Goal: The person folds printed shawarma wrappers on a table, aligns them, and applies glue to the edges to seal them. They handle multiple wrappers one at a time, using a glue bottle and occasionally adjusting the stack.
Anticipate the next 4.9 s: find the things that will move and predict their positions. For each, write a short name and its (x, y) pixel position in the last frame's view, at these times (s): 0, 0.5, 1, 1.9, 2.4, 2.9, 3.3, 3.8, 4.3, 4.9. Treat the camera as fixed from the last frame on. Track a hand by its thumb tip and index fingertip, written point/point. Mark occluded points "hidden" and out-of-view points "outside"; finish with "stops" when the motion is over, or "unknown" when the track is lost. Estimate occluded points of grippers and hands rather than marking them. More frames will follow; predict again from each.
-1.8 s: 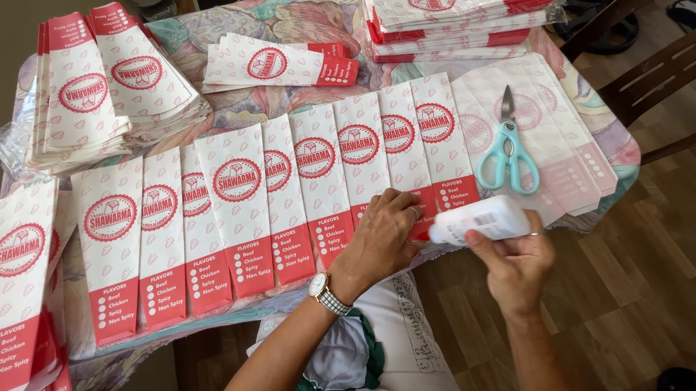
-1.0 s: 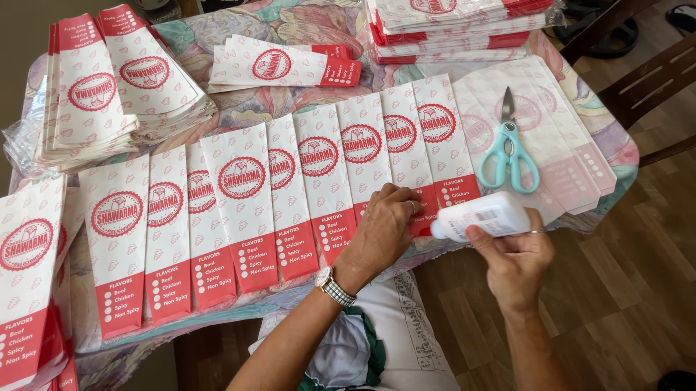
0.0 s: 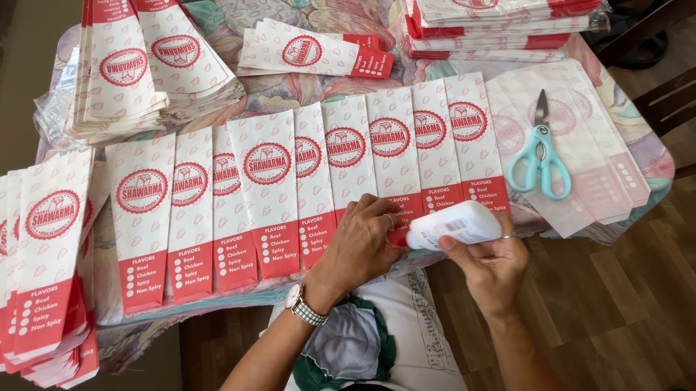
white glue bottle with red tip: (454, 227) (461, 227) (496, 227) (441, 229) (413, 232) (403, 231) (345, 244) (371, 240) (396, 234) (315, 249)
left hand: (400, 250)/(401, 226) (395, 233)/(400, 222) (379, 221)/(394, 218) (359, 251)/(358, 238) (344, 237)/(358, 237) (315, 256)/(317, 248) (313, 273)/(316, 246) (315, 261)/(316, 244) (298, 253)/(312, 247) (272, 282)/(272, 261)
right hand: (444, 240)/(471, 218) (449, 239)/(479, 219) (489, 236)/(518, 220) (432, 242)/(458, 221) (404, 248)/(430, 222) (397, 245)/(423, 220) (336, 262)/(358, 234) (364, 255)/(386, 230) (390, 248)/(414, 224) (305, 268)/(325, 240)

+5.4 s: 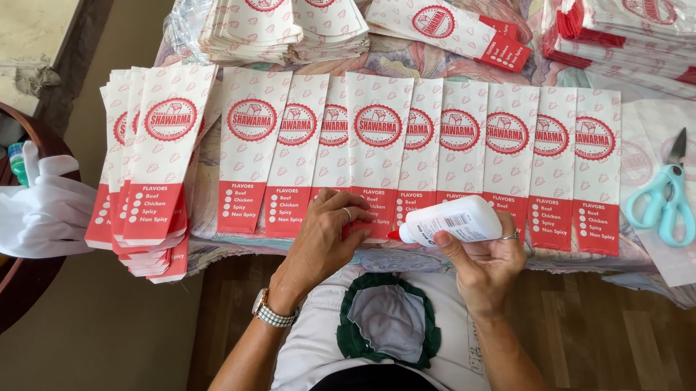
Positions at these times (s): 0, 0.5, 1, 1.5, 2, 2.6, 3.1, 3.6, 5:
white glue bottle with red tip: (450, 223) (451, 223) (413, 223) (454, 226) (367, 218) (390, 221) (389, 221) (342, 210) (322, 215)
left hand: (369, 233)/(372, 223) (369, 239)/(373, 223) (352, 221)/(373, 223) (334, 214)/(350, 210) (312, 244)/(325, 224) (319, 237)/(323, 223) (301, 232)/(323, 225) (271, 226)/(277, 221) (250, 230)/(275, 218)
right hand: (440, 237)/(468, 218) (440, 237)/(473, 217) (401, 237)/(430, 216) (448, 235)/(479, 220) (357, 233)/(384, 209) (384, 236)/(413, 212) (381, 234)/(409, 211) (339, 227)/(364, 199) (321, 229)/(345, 203)

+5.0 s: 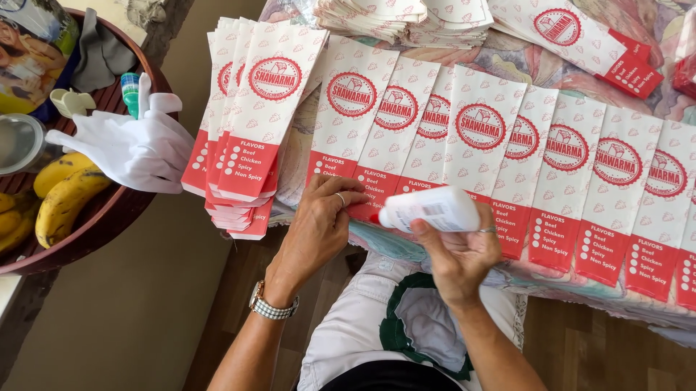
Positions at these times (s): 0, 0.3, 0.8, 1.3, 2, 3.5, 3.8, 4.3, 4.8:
white glue bottle with red tip: (430, 211) (443, 208) (371, 186) (396, 188) (376, 184) outside stops
red and white shawarma wrapper: (691, 234) (691, 234) hidden hidden hidden outside outside outside outside
left hand: (340, 209)/(367, 202) (324, 196)/(346, 192) (308, 209)/(315, 191) (313, 202)/(316, 189) (299, 195)/(319, 186) outside outside outside/(685, 296) (680, 290)/(686, 287)
right hand: (415, 223)/(448, 203) (431, 221)/(467, 201) (356, 203)/(382, 178) (384, 203)/(410, 181) (365, 199)/(391, 177) outside outside outside outside

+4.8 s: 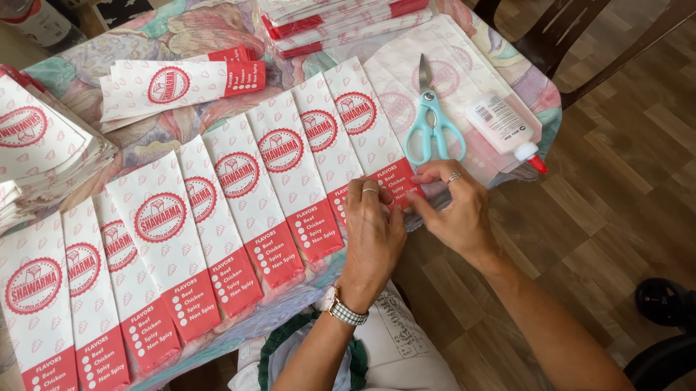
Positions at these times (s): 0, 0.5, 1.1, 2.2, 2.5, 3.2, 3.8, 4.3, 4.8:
left hand: (394, 211)/(390, 210) (407, 202)/(389, 194) (386, 212)/(393, 201) (358, 231)/(358, 240) (359, 234)/(350, 236) (363, 230)/(352, 223) (330, 268)/(330, 261) (316, 267)/(314, 264) (315, 254)/(313, 264)
right hand: (410, 192)/(425, 187) (413, 188)/(423, 184) (428, 181)/(423, 180) (375, 217)/(380, 221) (371, 218)/(379, 215) (373, 209)/(369, 207) (384, 214)/(368, 210) (333, 254)/(328, 255) (332, 242)/(338, 246)

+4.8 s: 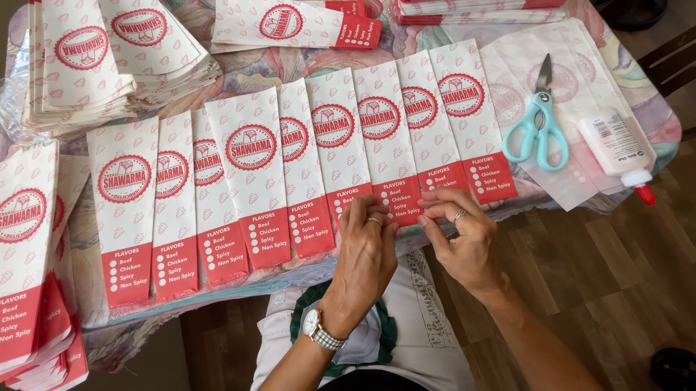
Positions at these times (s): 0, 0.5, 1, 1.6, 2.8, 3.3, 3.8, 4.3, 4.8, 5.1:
left hand: (395, 221)/(388, 231) (387, 229)/(384, 214) (391, 225)/(382, 208) (359, 248)/(364, 235) (346, 237)/(337, 228) (335, 237)/(335, 224) (339, 245)/(338, 219) (295, 266)/(292, 249) (280, 273)/(299, 263) (291, 266)/(295, 262)
right hand: (420, 213)/(425, 218) (415, 210)/(419, 203) (418, 211)/(417, 203) (385, 236)/(378, 219) (365, 231)/(373, 232) (359, 230)/(369, 226) (372, 227)/(367, 227) (326, 256)/(317, 241) (334, 257)/(322, 255) (328, 258)/(324, 252)

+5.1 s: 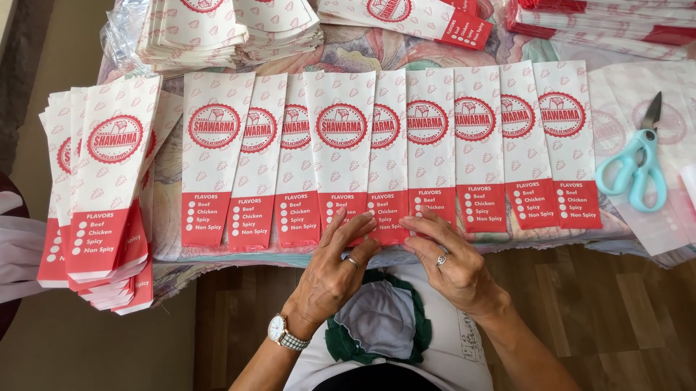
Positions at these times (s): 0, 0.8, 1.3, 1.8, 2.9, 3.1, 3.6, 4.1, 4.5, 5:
left hand: (368, 246)/(375, 242) (374, 231)/(370, 235) (376, 227)/(371, 220) (390, 225)/(375, 217) (365, 249)/(376, 239) (331, 258)/(331, 237) (340, 251)/(341, 239) (329, 251)/(339, 246) (333, 244)/(339, 242) (340, 236)/(337, 242)
right hand: (407, 245)/(406, 238) (399, 230)/(411, 235) (400, 228)/(407, 229) (401, 228)/(405, 224) (419, 227)/(395, 214) (377, 241)/(373, 224) (363, 248)/(358, 238) (367, 246)/(360, 247) (367, 241)/(363, 239) (361, 233)/(369, 240)

